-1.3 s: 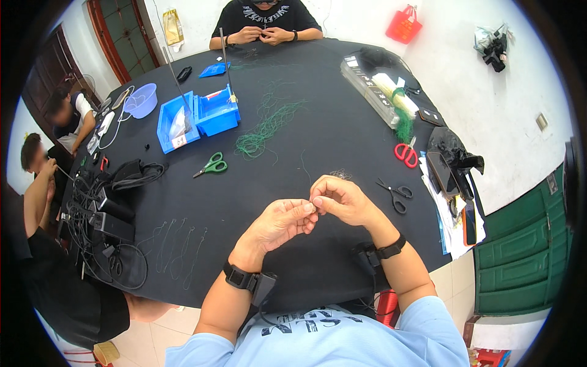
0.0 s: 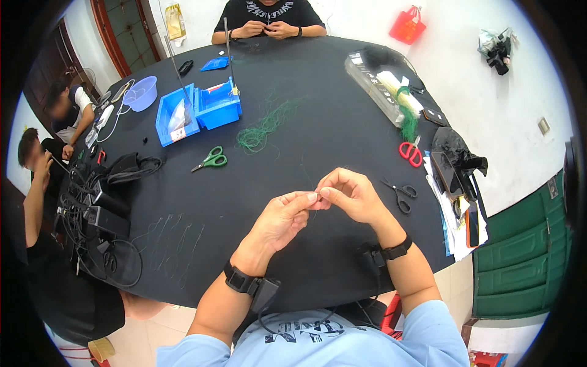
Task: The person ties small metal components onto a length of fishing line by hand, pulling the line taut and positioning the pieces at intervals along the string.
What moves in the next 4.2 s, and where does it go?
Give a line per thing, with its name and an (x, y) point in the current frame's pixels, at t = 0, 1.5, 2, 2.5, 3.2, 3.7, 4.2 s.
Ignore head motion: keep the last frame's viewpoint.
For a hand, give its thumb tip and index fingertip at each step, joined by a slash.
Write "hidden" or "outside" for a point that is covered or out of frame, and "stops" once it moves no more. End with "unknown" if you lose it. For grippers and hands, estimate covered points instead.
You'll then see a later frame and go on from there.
short green fishing line: (316, 200) (341, 195) (342, 202) (328, 206) stops
small metal fishing hook: (318, 196) (319, 206) (321, 207) (325, 209) stops
left hand: (311, 195)/(318, 198) (314, 202)/(316, 202) (317, 203)/(318, 204) (321, 208)/(322, 208) stops
right hand: (324, 190)/(322, 192) (365, 150)/(356, 148) (352, 163)/(350, 167) (334, 196)/(337, 202) (332, 198)/(337, 203) stops

